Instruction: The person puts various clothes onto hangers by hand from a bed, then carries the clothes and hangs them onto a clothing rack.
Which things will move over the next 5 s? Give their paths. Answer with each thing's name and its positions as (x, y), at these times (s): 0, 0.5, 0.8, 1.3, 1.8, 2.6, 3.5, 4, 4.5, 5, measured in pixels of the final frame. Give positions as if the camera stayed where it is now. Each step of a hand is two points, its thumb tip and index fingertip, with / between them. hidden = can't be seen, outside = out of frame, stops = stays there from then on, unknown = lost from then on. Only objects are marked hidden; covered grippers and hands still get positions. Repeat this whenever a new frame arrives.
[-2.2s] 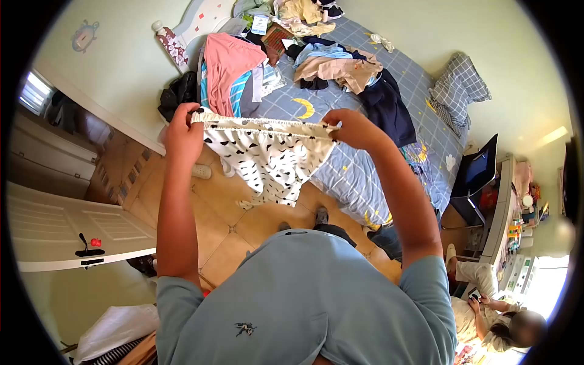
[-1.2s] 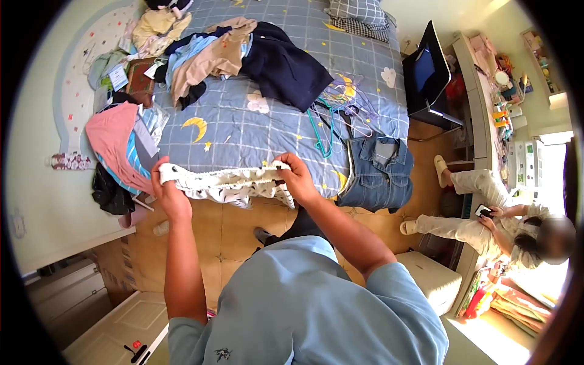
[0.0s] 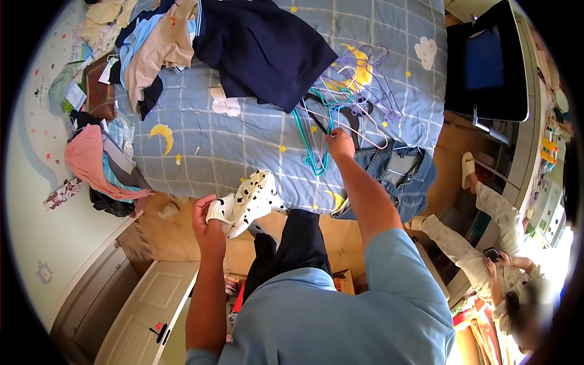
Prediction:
white pants with black hearts: (249, 203) (246, 211) (240, 228) (247, 222) (252, 236) (221, 284) (167, 320) (164, 344) (165, 358) (164, 344)
light blue hanger: (336, 106) (336, 110) (336, 122) (330, 120) (341, 118) (276, 111) outside (159, 356) outside outside
left hand: (217, 212)/(213, 198) (215, 222)/(213, 210) (210, 236)/(208, 225) (222, 234)/(221, 224) (222, 239)/(223, 228) (180, 279)/(177, 272) (129, 316)/(125, 312) (137, 339)/(131, 337) (142, 356)/(137, 351) (135, 359)/(133, 353)
right hand: (328, 136)/(333, 137) (335, 140)/(339, 142) (327, 159)/(332, 159) (329, 151)/(328, 155) (362, 170)/(362, 179) (327, 169)/(328, 176) (203, 364)/(209, 353) (173, 359)/(177, 350) outside (176, 330)/(169, 321)

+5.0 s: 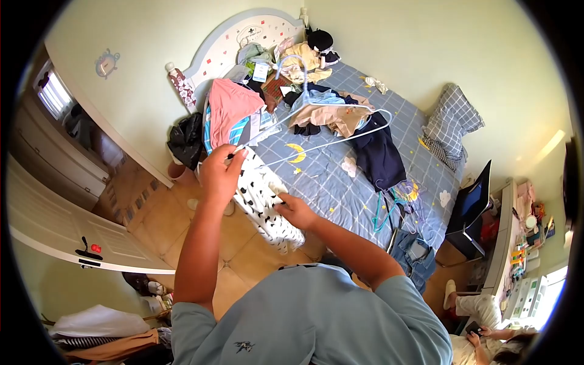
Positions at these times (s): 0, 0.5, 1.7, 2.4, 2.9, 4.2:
white pants with black hearts: (264, 199) (284, 190) (264, 154) (178, 137) (203, 104) (227, 120)
light blue hanger: (308, 120) (295, 131) (252, 107) (156, 85) (212, 57) (245, 83)
left hand: (245, 152)/(237, 153) (236, 155)/(230, 158) (210, 142)/(201, 135) (167, 146)/(164, 144) (184, 113)/(183, 114) (227, 129)/(228, 128)
right hand: (277, 209)/(275, 201) (353, 167)/(362, 164) (296, 107)/(301, 108) (182, 83)/(186, 84) (227, 63)/(228, 67) (264, 129)/(266, 132)

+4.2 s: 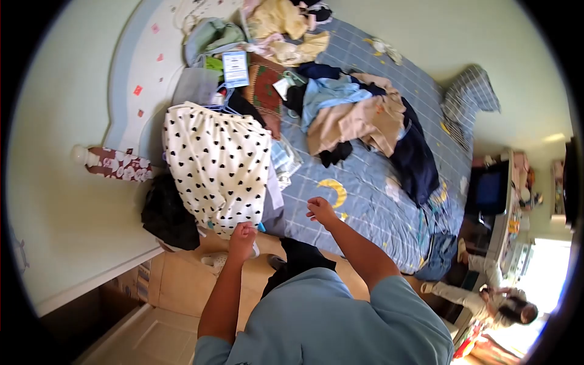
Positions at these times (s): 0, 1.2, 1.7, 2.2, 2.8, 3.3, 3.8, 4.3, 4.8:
beige shirt: (360, 121) (365, 123) (369, 161) (355, 197) (360, 268) (396, 290) (419, 291) (413, 316) (420, 314)
left hand: (254, 232)/(251, 223) (327, 202)/(320, 201) (358, 201)/(358, 198) (306, 263)/(304, 255) (374, 293)/(375, 283) (395, 291)/(396, 285) (431, 297)/(429, 293) (407, 329)/(414, 325) (422, 327)/(428, 321)
right hand: (308, 205)/(308, 203) (351, 151)/(354, 153) (368, 194)/(355, 203) (381, 194)/(381, 185) (393, 283)/(385, 279) (419, 307)/(415, 305) (446, 294)/(443, 292) (435, 343)/(430, 343) (446, 312)/(446, 308)

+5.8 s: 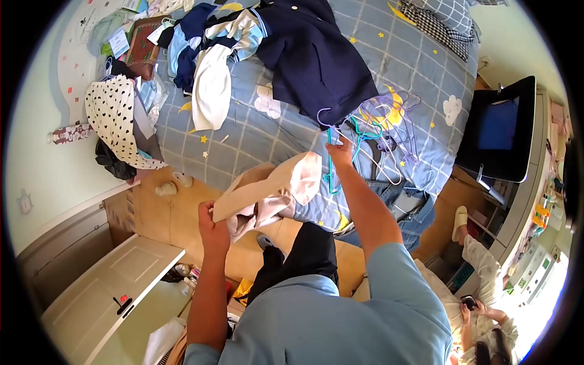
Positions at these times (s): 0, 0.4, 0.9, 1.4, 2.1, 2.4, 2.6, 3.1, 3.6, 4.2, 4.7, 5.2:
beige shirt: (269, 192) (258, 193) (217, 219) (197, 261) (204, 292) (186, 280) (177, 286) (183, 276) (178, 277) (165, 253) (142, 228) (115, 210)
purple hanger: (343, 137) (330, 153) (230, 317) (182, 327) (170, 350) (163, 341) (159, 350) (150, 336) (146, 323) (123, 301) (85, 256) (71, 226)
left hand: (221, 208)/(218, 204) (196, 218)/(189, 210) (157, 265)/(149, 258) (177, 324)/(168, 320) (167, 339)/(158, 334) (156, 334)/(146, 329) (152, 343)/(145, 339) (144, 333)/(141, 331) (144, 322)/(138, 320) (125, 305)/(119, 301) (97, 277)/(92, 274) (83, 247)/(83, 245)
right hand: (326, 145)/(339, 139) (334, 184)/(334, 181) (241, 319)/(235, 313) (186, 323)/(184, 319) (178, 353)/(175, 353) (201, 326)/(202, 322) (191, 302)/(195, 286) (172, 304)/(173, 298) (168, 335)/(165, 330) (137, 298)/(126, 295) (85, 253)/(84, 247) (69, 230)/(68, 226)

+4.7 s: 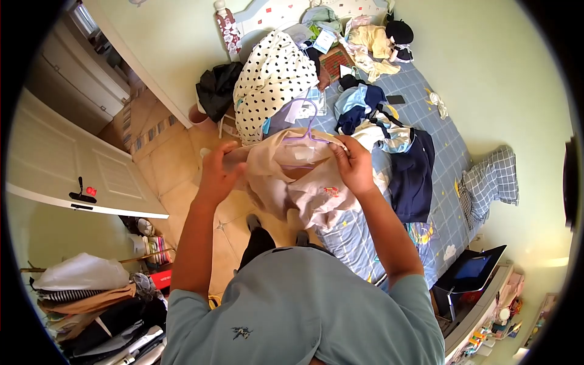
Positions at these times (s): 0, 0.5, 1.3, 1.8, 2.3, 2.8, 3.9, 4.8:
beige shirt: (294, 178) (245, 132) (236, 80) (274, 85) stops
purple hanger: (306, 139) (241, 87) (251, 27) (298, 47) stops
light blue and navy shirt: (358, 106) (358, 106) (358, 106) (358, 106) (357, 104) (342, 107) (307, 140) (374, 181)
left hand: (243, 158)/(236, 148) (184, 108)/(185, 106) (182, 68)/(180, 68) (252, 70)/(249, 67) (279, 86)/(278, 84) (291, 97)/(291, 98) (283, 107)/(291, 113) (408, 171)/(407, 163)
right hand: (334, 145)/(335, 141) (261, 90)/(264, 86) (261, 32)/(265, 31) (306, 52)/(310, 53) (342, 104)/(354, 104) (313, 107)/(317, 110) (321, 141)/(319, 130) (383, 205)/(380, 203)

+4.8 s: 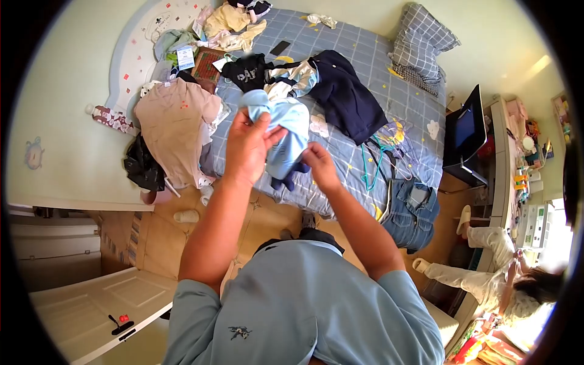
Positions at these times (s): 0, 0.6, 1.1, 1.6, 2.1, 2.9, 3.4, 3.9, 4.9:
light blue and navy shirt: (283, 137) (305, 180) (311, 176) (286, 181) (295, 205) (352, 167) (348, 169) (312, 173) (243, 217)
teal hanger: (371, 165) (371, 165) (371, 165) (371, 165) (371, 165) (373, 162) (384, 158) (375, 141) (294, 206)
left hand: (266, 114)/(265, 106) (253, 181)/(251, 165) (258, 184)/(267, 181) (268, 190)/(275, 174) (281, 185)/(280, 176) (344, 167)/(346, 157) (337, 162)/(339, 152) (294, 146)/(294, 135) (196, 199)/(190, 185)
right hand: (304, 150)/(300, 151) (320, 138)/(309, 141) (359, 146)/(355, 148) (280, 207)/(282, 198) (301, 204)/(300, 197) (376, 164)/(382, 165) (391, 167)/(390, 167) (383, 165)/(387, 160) (332, 200)/(326, 202)

